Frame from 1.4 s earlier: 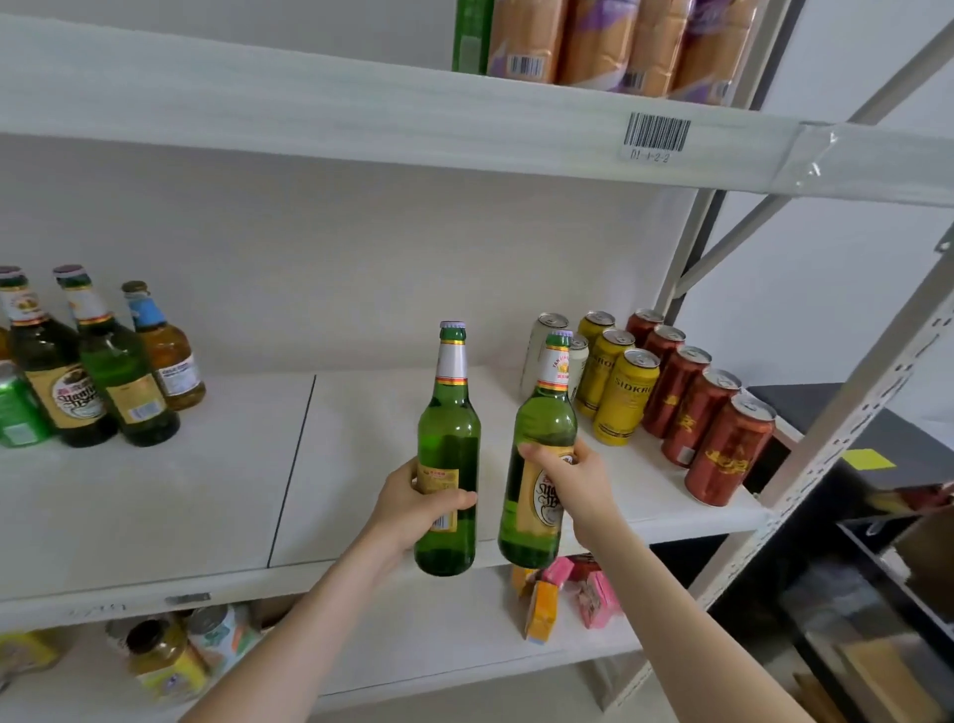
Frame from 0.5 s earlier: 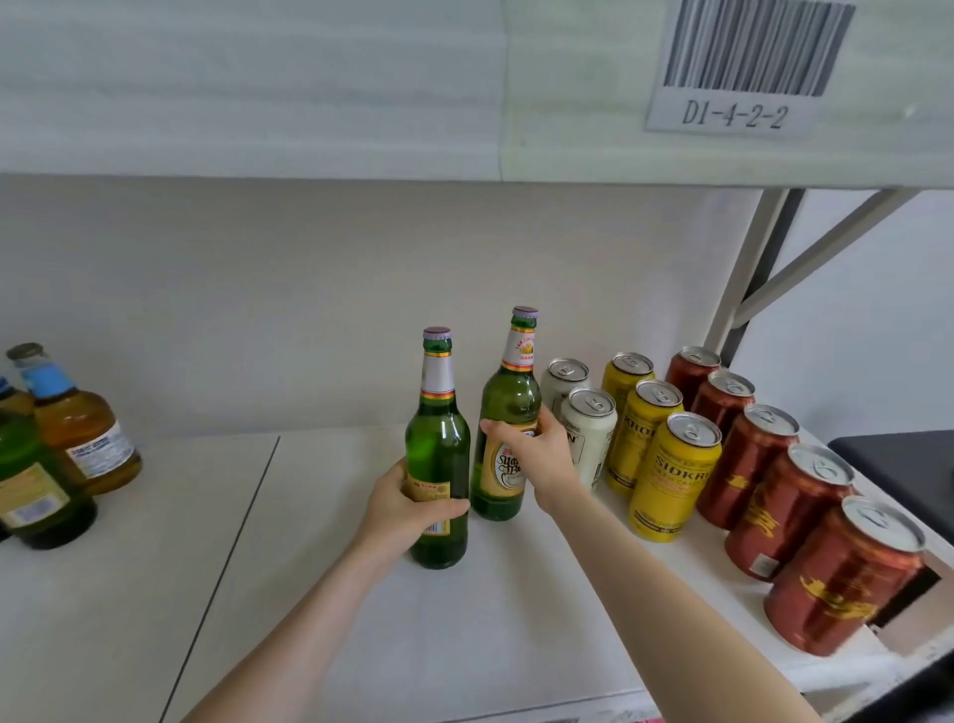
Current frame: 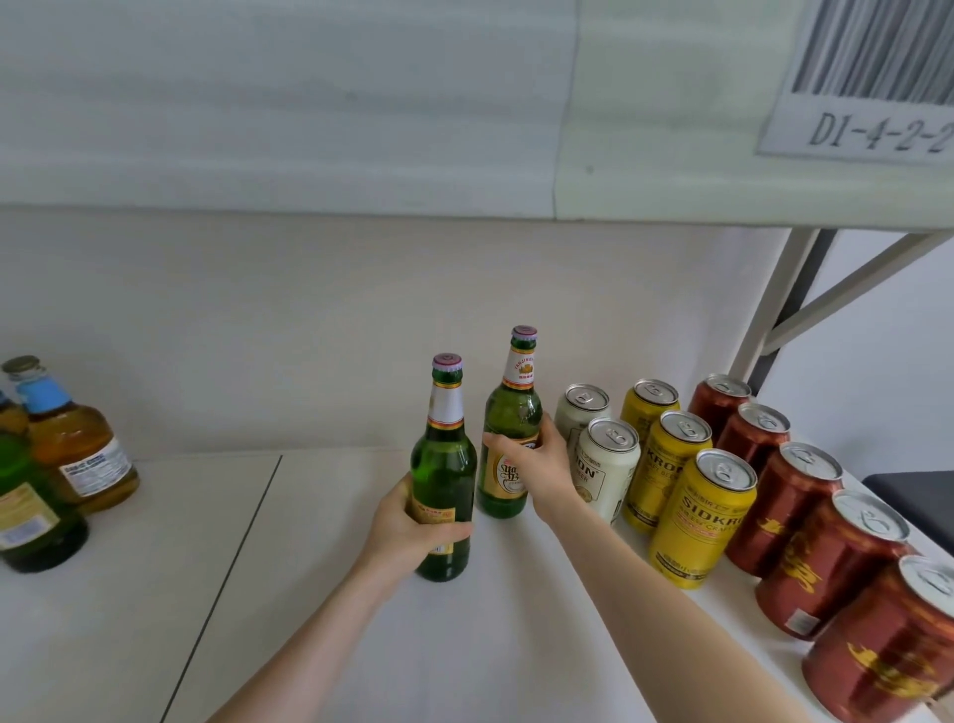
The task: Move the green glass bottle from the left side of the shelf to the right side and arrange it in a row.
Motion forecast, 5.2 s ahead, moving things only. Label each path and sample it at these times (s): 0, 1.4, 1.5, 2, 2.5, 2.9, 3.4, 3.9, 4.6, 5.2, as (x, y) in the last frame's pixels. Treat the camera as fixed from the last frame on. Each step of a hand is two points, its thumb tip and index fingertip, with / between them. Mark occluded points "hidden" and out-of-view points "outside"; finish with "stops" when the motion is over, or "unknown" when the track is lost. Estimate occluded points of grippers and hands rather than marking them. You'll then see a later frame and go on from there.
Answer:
green glass beer bottle: (443, 477) (494, 506) (508, 506) (520, 483) (513, 470) (515, 469) (511, 481) stops
left hand: (474, 532)/(449, 487) (488, 600)/(474, 540) (504, 602)/(489, 540) (513, 573)/(499, 519) (506, 557)/(494, 508) (485, 555)/(473, 504) (400, 609)/(394, 550) (358, 706)/(353, 625) outside outside
right hand: (484, 436)/(509, 412) (479, 537)/(497, 490) (495, 536)/(513, 488) (508, 510)/(527, 469) (501, 492)/(524, 454) (509, 494)/(528, 462) (516, 594)/(543, 535) (474, 697)/(500, 608) outside outside

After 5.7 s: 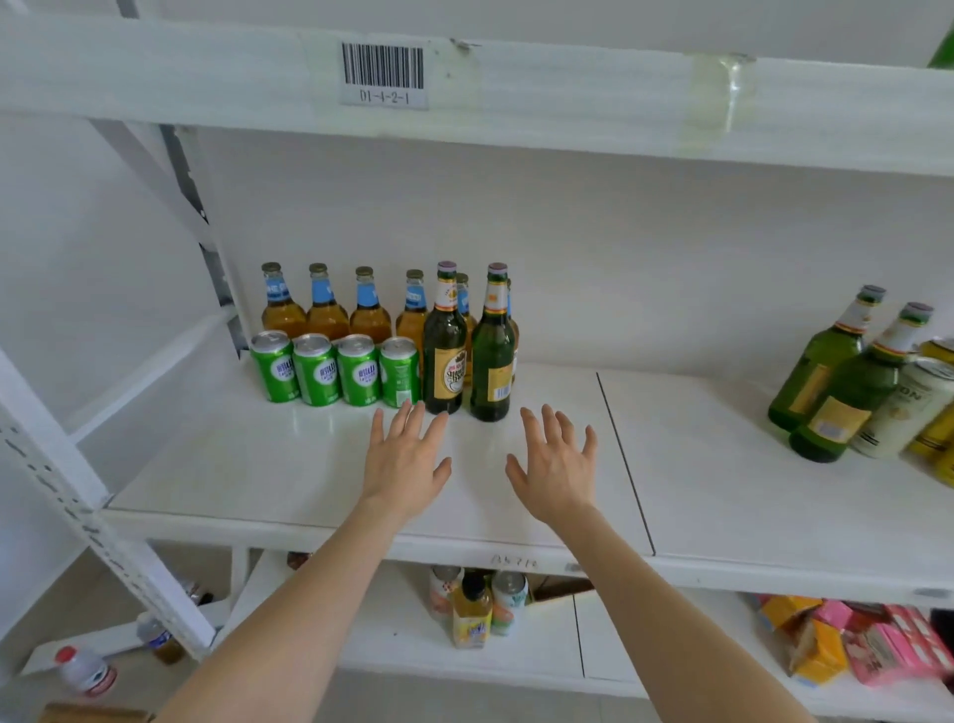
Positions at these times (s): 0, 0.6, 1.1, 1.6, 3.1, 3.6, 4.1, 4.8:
green glass beer bottle: (493, 352) (493, 352) (493, 350) (499, 361) (695, 505) (796, 503) (916, 470) outside
green glass beer bottle: (444, 347) (444, 348) (447, 348) (447, 356) (560, 497) (650, 491) (751, 458) (890, 480)
left hand: (449, 452)/(440, 407) (451, 368)/(435, 316) (460, 370)/(448, 325) (464, 380)/(447, 333) (597, 525)/(549, 459) (693, 517)/(635, 452) (793, 483)/(730, 426) (939, 505)/(856, 447)
right hand: (509, 452)/(528, 406) (479, 358)/(514, 330) (475, 357)/(502, 336) (479, 370)/(506, 342) (650, 490)/(675, 465) (733, 486)/(760, 459) (834, 460)/(842, 433) (944, 470)/outside

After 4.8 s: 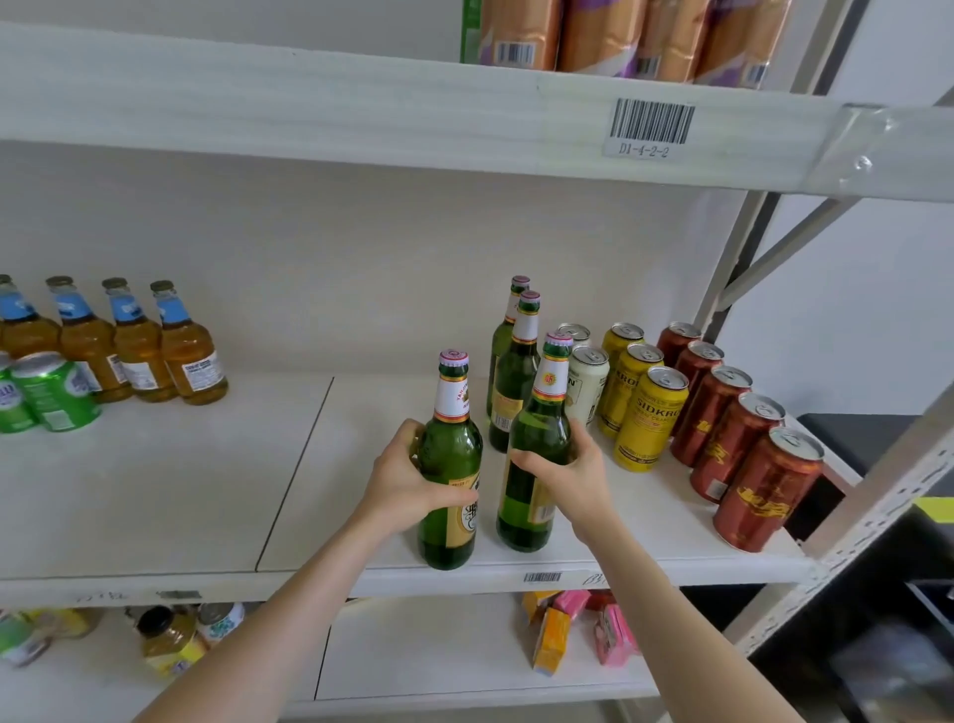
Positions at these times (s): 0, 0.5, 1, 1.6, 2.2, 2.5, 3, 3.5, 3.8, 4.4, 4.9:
green glass beer bottle: (537, 455) (534, 418) (526, 410) (518, 404) stops
green glass beer bottle: (449, 471) (455, 440) (455, 439) (455, 442) (490, 467) (528, 475) (530, 460) stops
left hand: (478, 493)/(443, 439) (483, 461)/(449, 415) (481, 461)/(449, 413) (464, 503)/(439, 449) (486, 546)/(470, 496) (522, 557)/(505, 506) (528, 533)/(510, 489) (525, 530)/(507, 488) (515, 525)/(504, 486) (409, 552)/(415, 522) (294, 698)/(313, 624)
right hand: (511, 456)/(535, 421) (510, 422)/(538, 387) (503, 416)/(533, 383) (534, 426)/(562, 414) (479, 488)/(491, 445) (520, 495)/(529, 450) (523, 478)/(537, 429) (520, 474)/(549, 429) (525, 473)/(553, 432) (521, 575)/(549, 519) (418, 703)/(453, 607)

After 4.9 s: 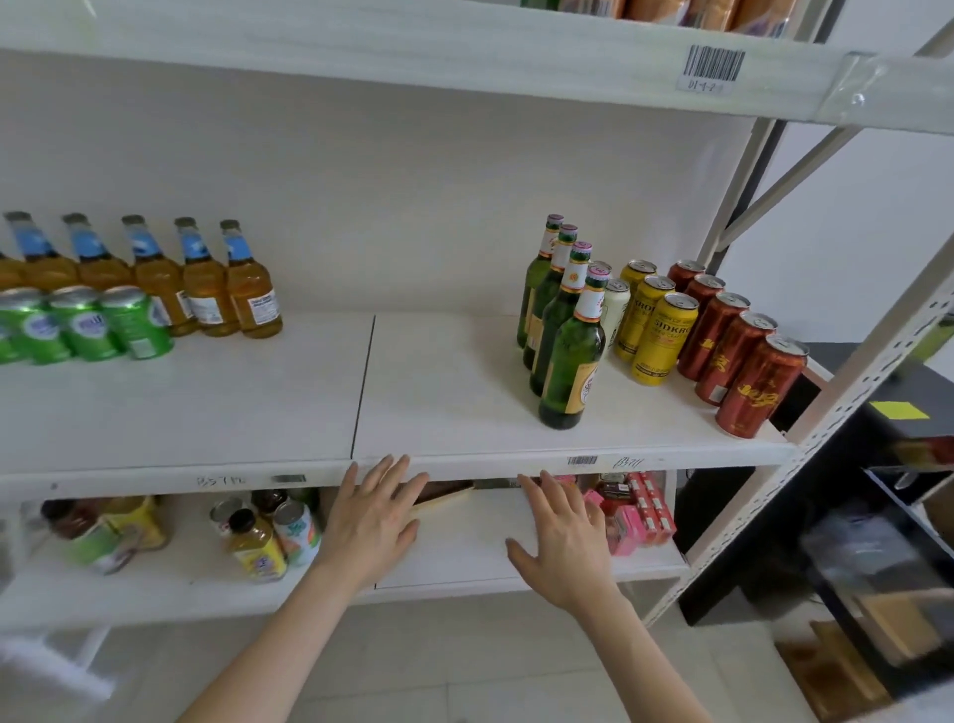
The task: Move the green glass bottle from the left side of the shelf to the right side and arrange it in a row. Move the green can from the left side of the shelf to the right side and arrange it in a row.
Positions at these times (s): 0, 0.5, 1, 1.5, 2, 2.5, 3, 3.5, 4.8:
green drink can: (137, 322) (137, 322) (137, 322) (137, 322) (137, 322) (138, 323) (138, 324) (144, 344) (269, 439)
green drink can: (86, 323) (86, 323) (86, 323) (86, 323) (86, 323) (90, 322) (80, 322) (57, 340) (167, 435)
left hand: (405, 540)/(412, 489) (264, 566)/(268, 510) (69, 542)/(83, 482) (54, 442)/(63, 392) (46, 347)/(49, 301) (95, 321)/(94, 280) (90, 330)/(87, 296) (70, 346)/(72, 312) (175, 432)/(188, 392)
right hand: (506, 533)/(525, 470) (364, 565)/(384, 490) (154, 549)/(195, 477) (123, 446)/(152, 387) (109, 355)/(136, 307) (113, 322)/(157, 284) (116, 333)/(146, 297) (127, 343)/(165, 312) (260, 434)/(309, 400)

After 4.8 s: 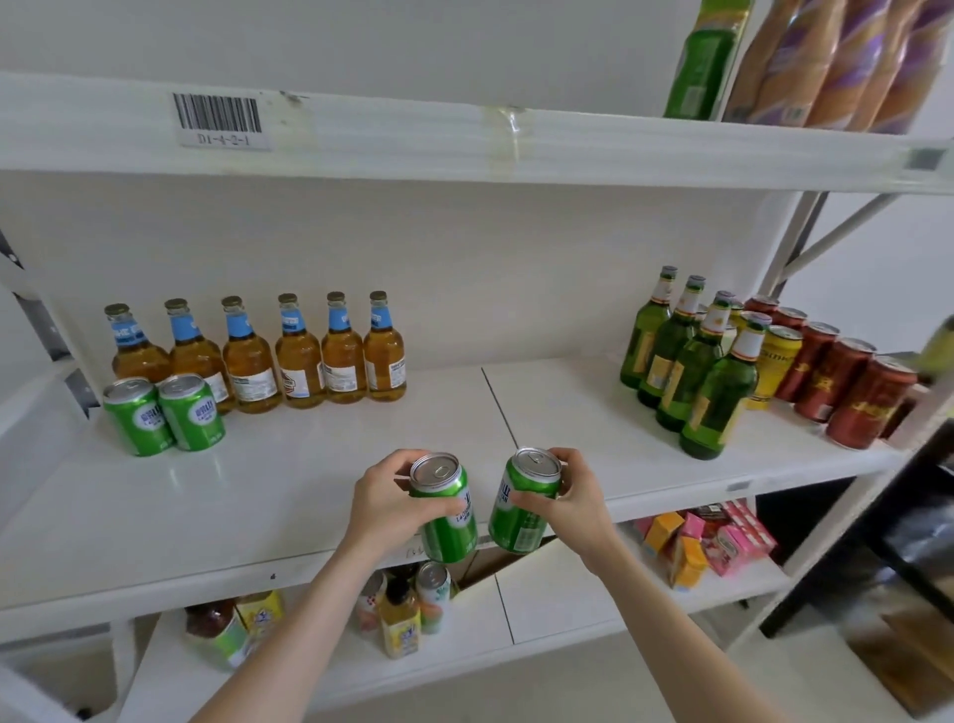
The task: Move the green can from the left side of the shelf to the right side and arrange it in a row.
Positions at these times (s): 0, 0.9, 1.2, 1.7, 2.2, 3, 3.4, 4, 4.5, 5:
green drink can: (523, 501) (647, 420) (645, 402) (613, 374) (602, 364) stops
green drink can: (444, 508) (595, 428) (605, 410) (581, 382) (586, 378) (579, 388) (595, 396) (621, 391) (617, 384) (616, 383)
left hand: (465, 504)/(441, 464) (616, 428)/(594, 398) (626, 412)/(607, 382) (602, 381)/(580, 358) (605, 378)/(585, 356) (599, 390)/(578, 366) (615, 395)/(602, 367) (640, 389)/(613, 367) (636, 383)/(610, 365) (616, 381)/(599, 369)
right hand: (511, 497)/(540, 459) (637, 416)/(656, 389) (637, 399)/(652, 372) (601, 372)/(621, 350) (589, 361)/(609, 340) (609, 411)/(621, 386) (599, 426)/(605, 394) (620, 415)/(630, 389) (616, 407)/(626, 382) (622, 411)/(633, 391)

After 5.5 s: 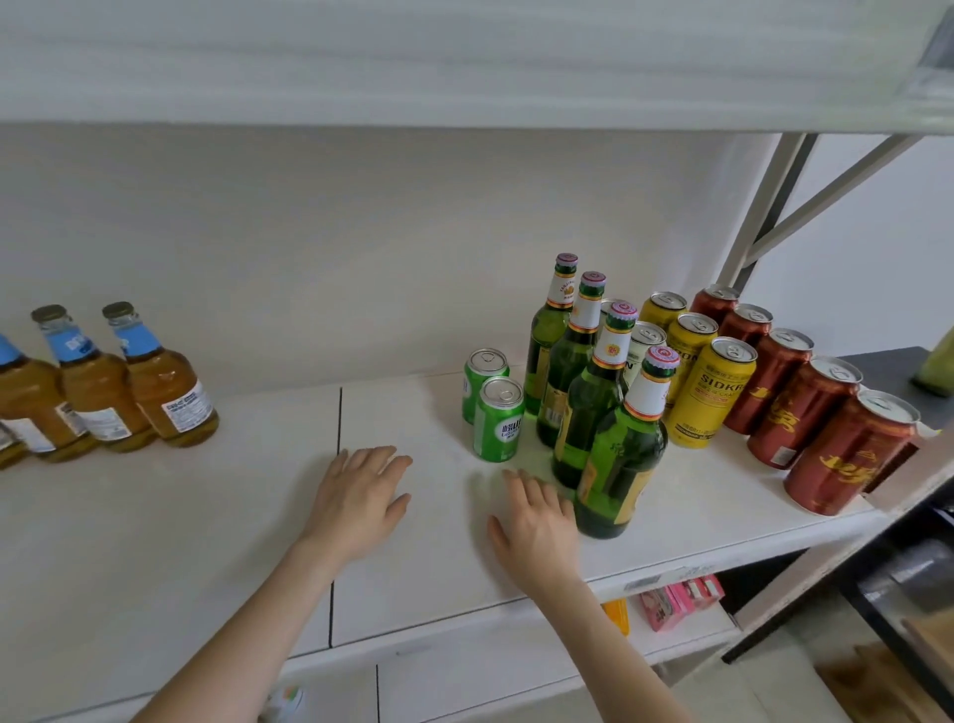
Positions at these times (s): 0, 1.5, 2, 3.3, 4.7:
left hand: (400, 502)/(400, 465) outside outside outside outside
right hand: (498, 545)/(512, 496) outside outside outside outside

